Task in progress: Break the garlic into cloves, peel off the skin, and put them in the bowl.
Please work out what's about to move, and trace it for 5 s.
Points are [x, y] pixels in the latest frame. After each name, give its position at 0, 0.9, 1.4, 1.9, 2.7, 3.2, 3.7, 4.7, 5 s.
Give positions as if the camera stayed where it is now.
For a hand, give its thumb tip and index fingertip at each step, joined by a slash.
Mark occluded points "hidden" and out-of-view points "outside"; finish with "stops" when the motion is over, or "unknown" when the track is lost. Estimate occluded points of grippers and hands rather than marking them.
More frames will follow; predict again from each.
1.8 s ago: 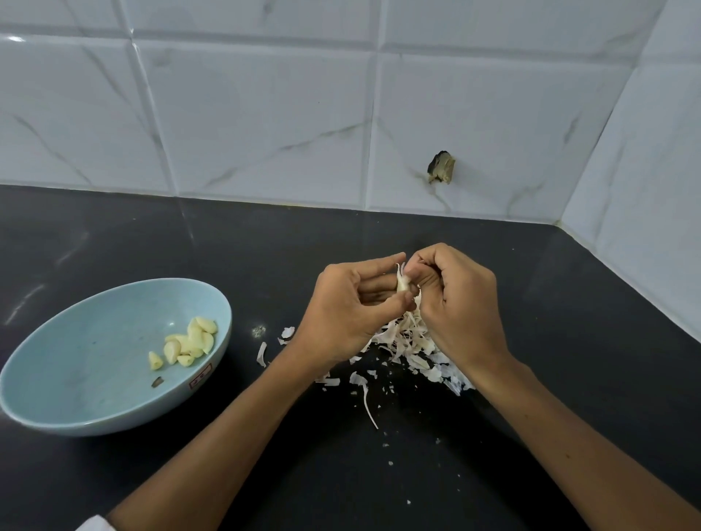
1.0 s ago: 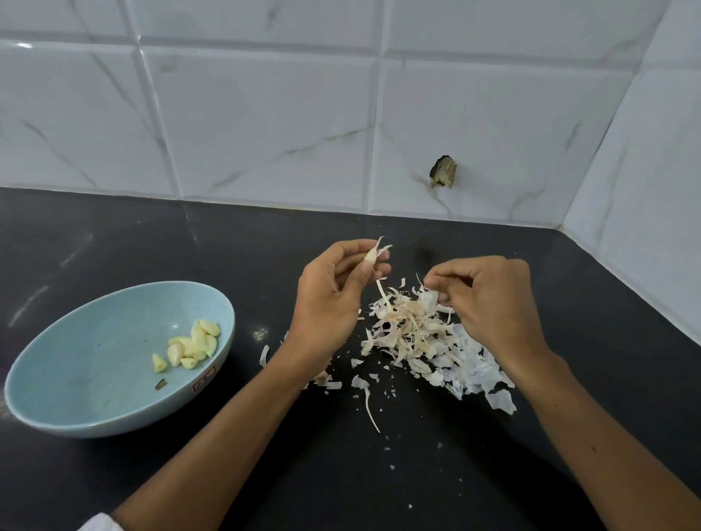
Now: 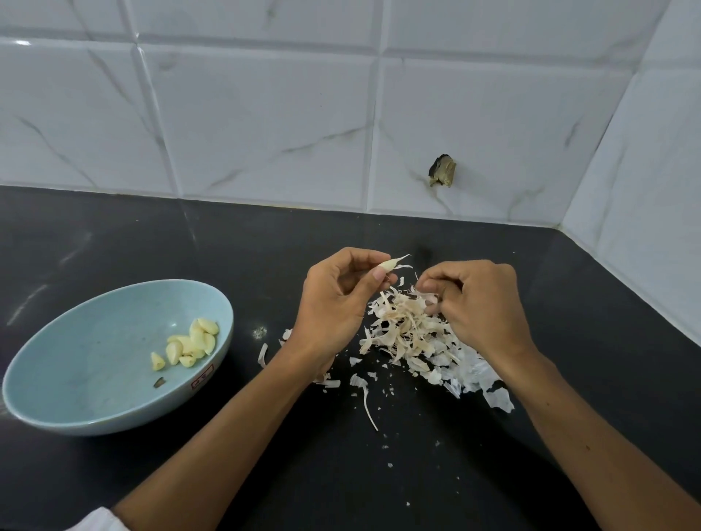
plump garlic clove: [389, 265] [400, 276] [391, 262] [387, 266] [385, 261] [399, 278] [409, 281] [388, 264] [391, 266]
left hand: [380, 272]/[386, 261] [400, 279]/[399, 266] [383, 272]/[382, 255] [390, 272]/[385, 254] [378, 264]/[381, 255] [393, 272]/[397, 268] [406, 282]/[405, 267] [378, 264]/[380, 261] [383, 266]/[383, 262]
right hand: [433, 282]/[419, 286] [404, 270]/[408, 281] [390, 265]/[396, 269] [396, 258]/[399, 264] [415, 279]/[409, 263] [405, 269]/[403, 268] [410, 272]/[409, 281] [432, 280]/[412, 276] [412, 262]/[407, 249]

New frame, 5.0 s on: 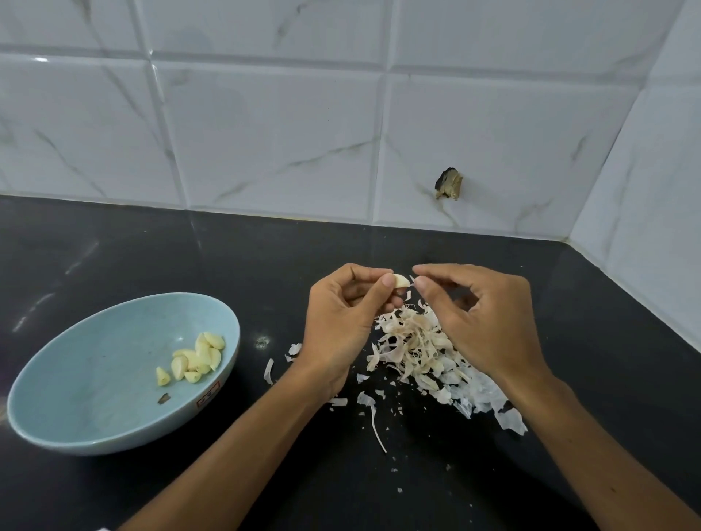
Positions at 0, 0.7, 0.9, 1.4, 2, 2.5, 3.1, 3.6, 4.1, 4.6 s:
plump garlic clove: [400, 281] [400, 295] [399, 294] [403, 294] [403, 294] [395, 284] [403, 289] [394, 282] [401, 292] [325, 308]
left hand: [391, 281]/[392, 278] [394, 288]/[393, 286] [393, 284]/[393, 284] [398, 291]/[399, 283] [396, 284]/[399, 277] [407, 289]/[404, 276] [408, 297]/[403, 279] [393, 284]/[389, 279] [390, 290]/[392, 288] [213, 277]/[216, 270]
right hand: [421, 277]/[416, 265] [413, 292]/[409, 302] [412, 291]/[408, 302] [405, 288]/[403, 305] [411, 284]/[406, 305] [414, 281]/[411, 289] [429, 280]/[426, 273] [443, 312]/[424, 310] [406, 293]/[402, 281] [330, 311]/[327, 296]

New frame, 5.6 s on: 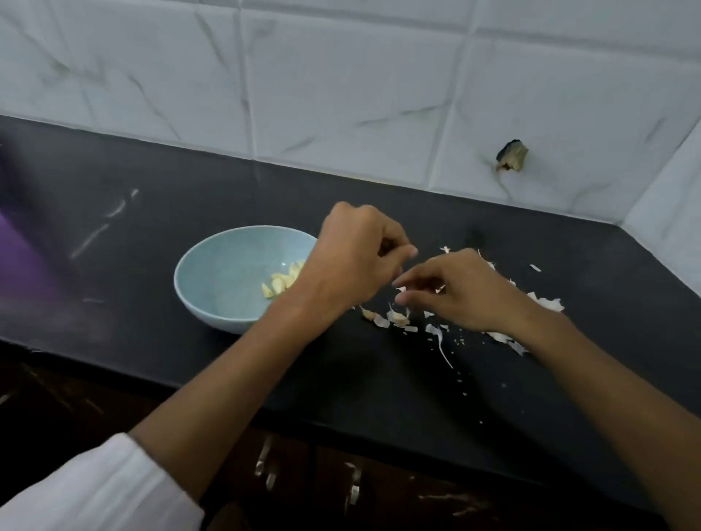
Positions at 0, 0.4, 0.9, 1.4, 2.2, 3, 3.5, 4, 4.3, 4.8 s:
plump garlic clove: [325, 288] [291, 303] stops
small slender garlic clove: [399, 319] [423, 296] [453, 267] [455, 266] [451, 263] hidden hidden hidden hidden [463, 257]
left hand: [411, 244]/[407, 255] [392, 261]/[426, 239] [453, 269]/[448, 260] [449, 264]/[445, 262] [447, 268]/[444, 258] [430, 241]/[432, 244] [423, 231]/[426, 237] [432, 235]/[432, 240] [440, 242]/[441, 245] [452, 254]/[461, 246]
right hand: [396, 299]/[393, 289] [421, 290]/[419, 286] [459, 273]/[455, 260] [460, 266]/[456, 265] [479, 256]/[472, 244] [478, 349]/[470, 351] [494, 344]/[482, 343] [490, 338]/[476, 342] [470, 329]/[457, 326] [470, 254]/[456, 254]

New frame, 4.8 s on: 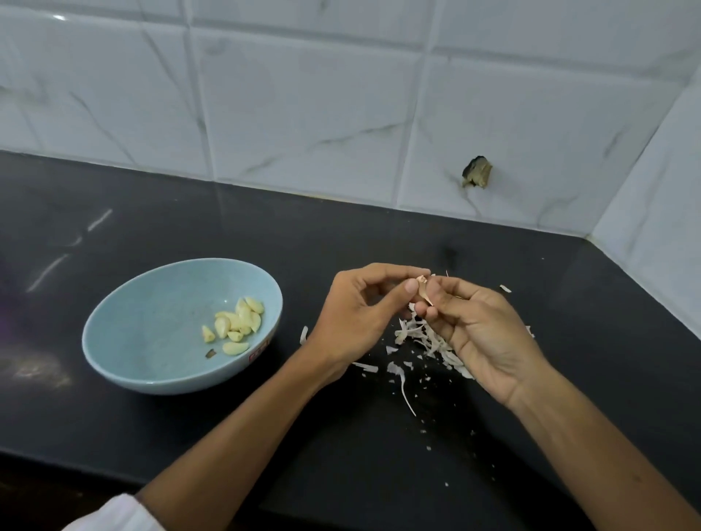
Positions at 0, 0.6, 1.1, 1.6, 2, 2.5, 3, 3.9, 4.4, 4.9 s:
small slender garlic clove: [423, 287] [414, 279] [420, 303] [424, 303] [393, 273] [409, 285] [413, 283] [405, 281] [419, 294] [423, 294]
left hand: [411, 285]/[421, 274] [408, 282]/[417, 279] [413, 294]/[421, 298] [415, 291]/[423, 293] [387, 263]/[394, 260] [409, 280]/[405, 281] [409, 281]/[406, 283] [401, 283]/[404, 276] [414, 297]/[418, 293] [414, 295]/[421, 289]
right hand: [429, 285]/[415, 284] [424, 280]/[426, 270] [431, 283]/[422, 287] [446, 299]/[433, 294] [444, 297]/[432, 300] [414, 286]/[418, 273] [412, 292]/[415, 285] [433, 297]/[439, 291] [425, 289]/[425, 285] [446, 290]/[434, 297]

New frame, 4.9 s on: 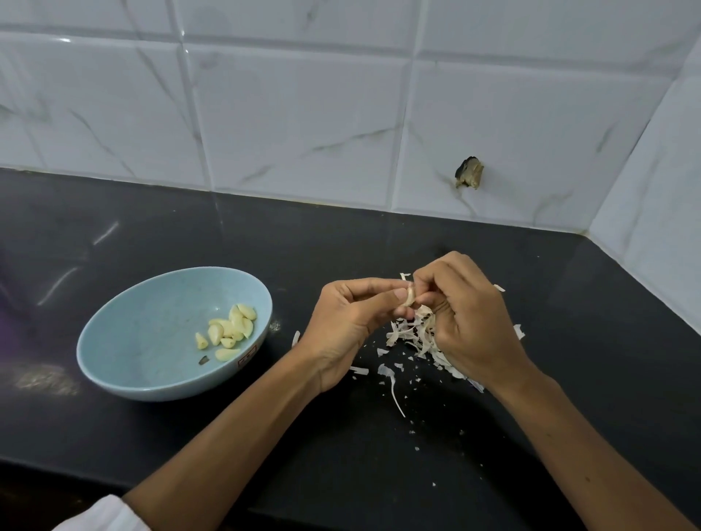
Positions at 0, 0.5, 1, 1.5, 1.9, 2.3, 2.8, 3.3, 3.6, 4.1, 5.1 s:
small slender garlic clove: [410, 296] [386, 273] [396, 285] [404, 294] [404, 298] [406, 300] [416, 302] [403, 300] [405, 307] [393, 279] [414, 275]
left hand: [400, 297]/[408, 291] [382, 276]/[385, 267] [385, 288]/[397, 280] [402, 296]/[400, 287] [400, 300]/[403, 289] [404, 298]/[390, 284] [409, 306]/[399, 290] [415, 310]/[400, 289] [415, 321]/[408, 306] [406, 287]/[402, 280] [406, 275]/[417, 272]
right hand: [433, 291]/[420, 299] [419, 301]/[414, 308] [425, 293]/[415, 276] [411, 289]/[409, 283] [412, 289]/[402, 296] [412, 286]/[410, 296] [419, 284]/[419, 297] [416, 287]/[415, 299] [424, 282]/[424, 293] [427, 292]/[419, 293] [419, 282]/[418, 263]

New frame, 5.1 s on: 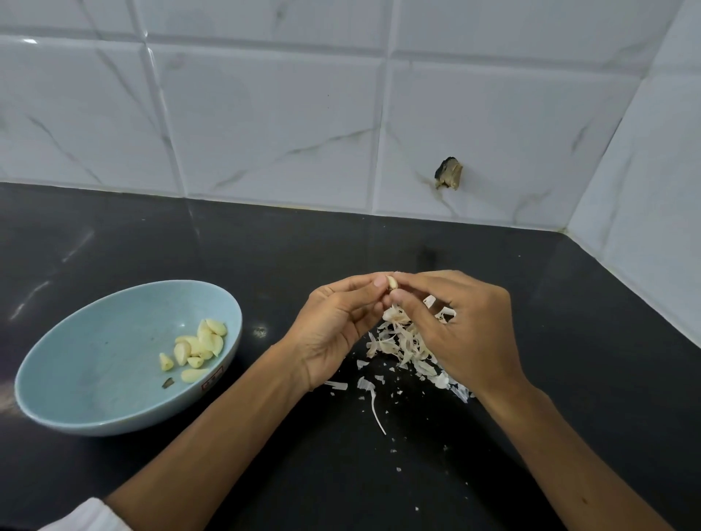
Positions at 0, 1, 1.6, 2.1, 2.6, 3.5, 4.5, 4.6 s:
small slender garlic clove: [392, 282] [408, 291] [403, 293] [387, 281] [392, 280] [408, 293] [381, 276] [382, 279]
left hand: [384, 283]/[396, 279] [397, 295]/[404, 292] [411, 304]/[400, 290] [389, 289]/[387, 273] [394, 289]/[388, 274] [409, 299]/[405, 286] [385, 282]/[377, 272] [387, 283]/[378, 274]
right hand: [398, 290]/[395, 271] [423, 283]/[414, 285] [415, 288]/[414, 290] [448, 268]/[442, 265] [409, 313]/[414, 302] [421, 293]/[420, 301] [421, 314]/[433, 316] [430, 315]/[440, 311]

